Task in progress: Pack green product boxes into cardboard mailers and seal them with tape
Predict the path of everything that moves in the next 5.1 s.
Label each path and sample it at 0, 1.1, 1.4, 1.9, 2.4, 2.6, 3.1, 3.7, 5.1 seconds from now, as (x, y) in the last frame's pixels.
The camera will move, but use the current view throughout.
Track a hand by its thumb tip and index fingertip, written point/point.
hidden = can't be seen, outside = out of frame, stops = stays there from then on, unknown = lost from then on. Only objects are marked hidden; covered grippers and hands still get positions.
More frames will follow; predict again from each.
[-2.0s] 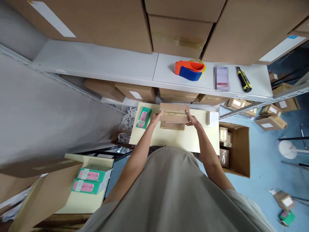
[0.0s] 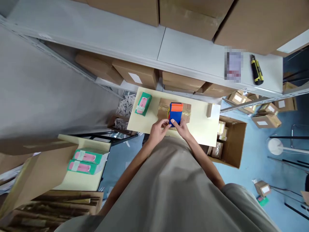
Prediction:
orange and blue tape dispenser: (175, 113) (177, 123) (188, 115) (185, 111) (185, 112) (185, 112) (212, 116) (206, 120) (194, 56)
left hand: (171, 124)/(170, 123) (166, 113)/(164, 115) (156, 101)/(155, 105) (158, 104)/(156, 108) (165, 106)/(166, 100) (170, 108)/(170, 101) (170, 108)/(169, 101) (170, 109)/(169, 101) (184, 92)/(181, 79)
right hand: (171, 118)/(170, 120) (175, 124)/(180, 125) (183, 116)/(189, 118) (180, 112)/(188, 114) (180, 113)/(188, 115) (180, 114)/(187, 116) (206, 117)/(215, 121) (199, 121)/(203, 119) (196, 62)/(199, 47)

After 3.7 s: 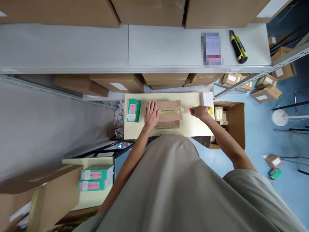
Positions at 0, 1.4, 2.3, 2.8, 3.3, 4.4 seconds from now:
small brown cardboard mailer box: (167, 113) (165, 116) (165, 114) (166, 117) (165, 117) (161, 122)
orange and blue tape dispenser: (200, 111) (167, 48) stops
left hand: (159, 110)/(157, 102) (167, 91)/(161, 78) (152, 111)/(151, 116) (152, 128)/(153, 126) (148, 113)/(148, 111) (146, 129)/(143, 123)
right hand: (193, 114)/(196, 111) (169, 56)/(168, 38) (179, 109)/(178, 109) (183, 125)/(180, 123) (182, 112)/(179, 112) (177, 121)/(177, 117)

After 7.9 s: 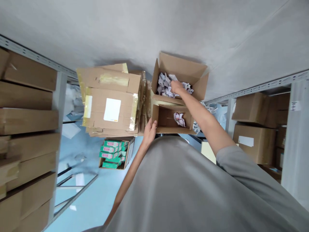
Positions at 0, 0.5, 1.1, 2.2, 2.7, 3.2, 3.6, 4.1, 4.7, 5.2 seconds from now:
small brown cardboard mailer box: (173, 118) (173, 117) (173, 119) (232, 191) (234, 191) (238, 196) (238, 196) (238, 196) (237, 197) (231, 190)
green and pink product box: (229, 156) (229, 156) (229, 156) (229, 156) (233, 158) (243, 179) (254, 203) (232, 189) (229, 191) (226, 187)
crumpled white paper wad: (179, 119) (179, 121) (180, 123) (230, 197) (232, 195) (232, 196) (226, 191) hidden hidden hidden
crumpled white paper wad: (173, 79) (179, 116) (163, 117) (229, 179) (228, 174) stops
left hand: (156, 121)/(158, 116) (156, 120)/(157, 114) (156, 123)/(159, 122) (226, 173)/(226, 169) (230, 164)/(231, 152) unknown
right hand: (166, 87)/(169, 86) (179, 118)/(178, 113) (187, 128)/(193, 123) (239, 217)/(228, 215) (234, 209)/(230, 205) (238, 207)/(239, 201) (227, 200)/(233, 196) (226, 198)/(236, 194) (229, 201)/(238, 200) unknown

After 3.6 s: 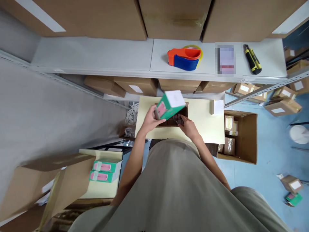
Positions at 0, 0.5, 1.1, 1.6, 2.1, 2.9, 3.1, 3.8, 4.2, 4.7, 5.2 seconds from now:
small brown cardboard mailer box: (171, 117) (171, 117) (173, 117) (173, 116) (138, 130) (66, 206) (65, 208) (69, 207) (68, 207) (67, 207) (65, 210)
green and pink product box: (169, 106) (172, 116) (173, 120) (174, 120) (142, 133) (73, 201) (71, 203) (74, 203) (71, 205) (71, 205) (68, 208)
crumpled white paper wad: (162, 115) (162, 115) (162, 115) (162, 115) (129, 133) (71, 208) (68, 210) hidden hidden hidden hidden
crumpled white paper wad: hidden hidden hidden hidden hidden hidden hidden hidden (19, 213) (76, 203) (73, 207)
left hand: (165, 120)/(159, 108) (161, 121)/(167, 113) (160, 120)/(159, 108) (161, 119)/(155, 115) (128, 142)/(126, 136) (64, 226)/(70, 218) (65, 226)/(71, 218) (75, 217)/(74, 214) (73, 219)/(74, 215) (73, 220)/(74, 214) (75, 218)/(74, 215)
right hand: (180, 124)/(179, 115) (182, 122)/(179, 110) (184, 120)/(182, 110) unknown

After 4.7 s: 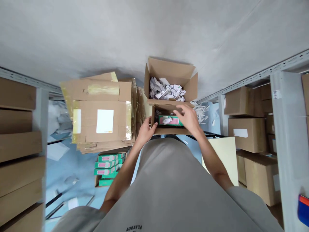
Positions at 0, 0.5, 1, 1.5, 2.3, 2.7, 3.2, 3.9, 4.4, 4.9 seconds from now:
small brown cardboard mailer box: (170, 119) (171, 119) (172, 119) (171, 118) (188, 129) (221, 163) (230, 178) stops
orange and blue tape dispenser: (304, 209) (304, 209) (304, 209) (304, 209) (304, 209) (304, 209) (304, 209) (304, 209) (304, 209) (301, 201)
green and pink product box: (170, 121) (170, 121) (171, 121) (172, 121) (195, 136) (228, 174) (241, 188) (241, 188) hidden hidden
crumpled white paper wad: (167, 120) (165, 119) (169, 124) (170, 125) (188, 138) (219, 170) hidden hidden hidden hidden
crumpled white paper wad: hidden (174, 88) (178, 92) (176, 118) (200, 130) (231, 172) hidden hidden hidden hidden
left hand: (156, 123)/(153, 117) (157, 124)/(154, 118) (157, 124)/(154, 117) (157, 123)/(154, 117) (178, 129)/(175, 119) (219, 157)/(219, 150) (229, 183)/(231, 171) (233, 177)/(241, 173) (234, 174)/(234, 174) (300, 205)/(301, 208)
right hand: (174, 110)/(173, 106) (168, 99)/(169, 95) (182, 94)/(182, 92) (186, 120)/(186, 117) (208, 142)/(203, 145) (232, 185)/(227, 186) (234, 196)/(232, 191) (235, 196)/(241, 194) (237, 198)/(236, 192) (294, 199)/(305, 202)

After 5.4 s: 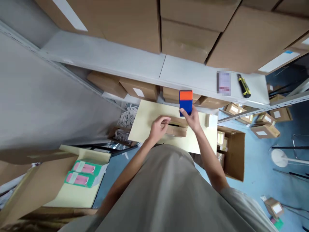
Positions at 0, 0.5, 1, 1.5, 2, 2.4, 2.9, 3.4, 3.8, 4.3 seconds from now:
orange and blue tape dispenser: (186, 103) (173, 124) (172, 132) (172, 132) (178, 124) (175, 124) (176, 124) (185, 124) (204, 129) hidden
left hand: (168, 120)/(171, 120) (169, 134)/(168, 132) (166, 122)/(166, 123) (165, 125)/(164, 127) (156, 118)/(155, 121) (157, 120)/(156, 123) (161, 120)/(161, 116) (165, 120)/(165, 115) stops
right hand: (180, 107)/(182, 106) (169, 129)/(171, 131) (171, 140)/(174, 135) (172, 136)/(177, 137) (176, 127)/(182, 129) (171, 127)/(180, 129) (172, 127)/(180, 128) (180, 129)/(187, 130) (199, 133)/(207, 135) unknown

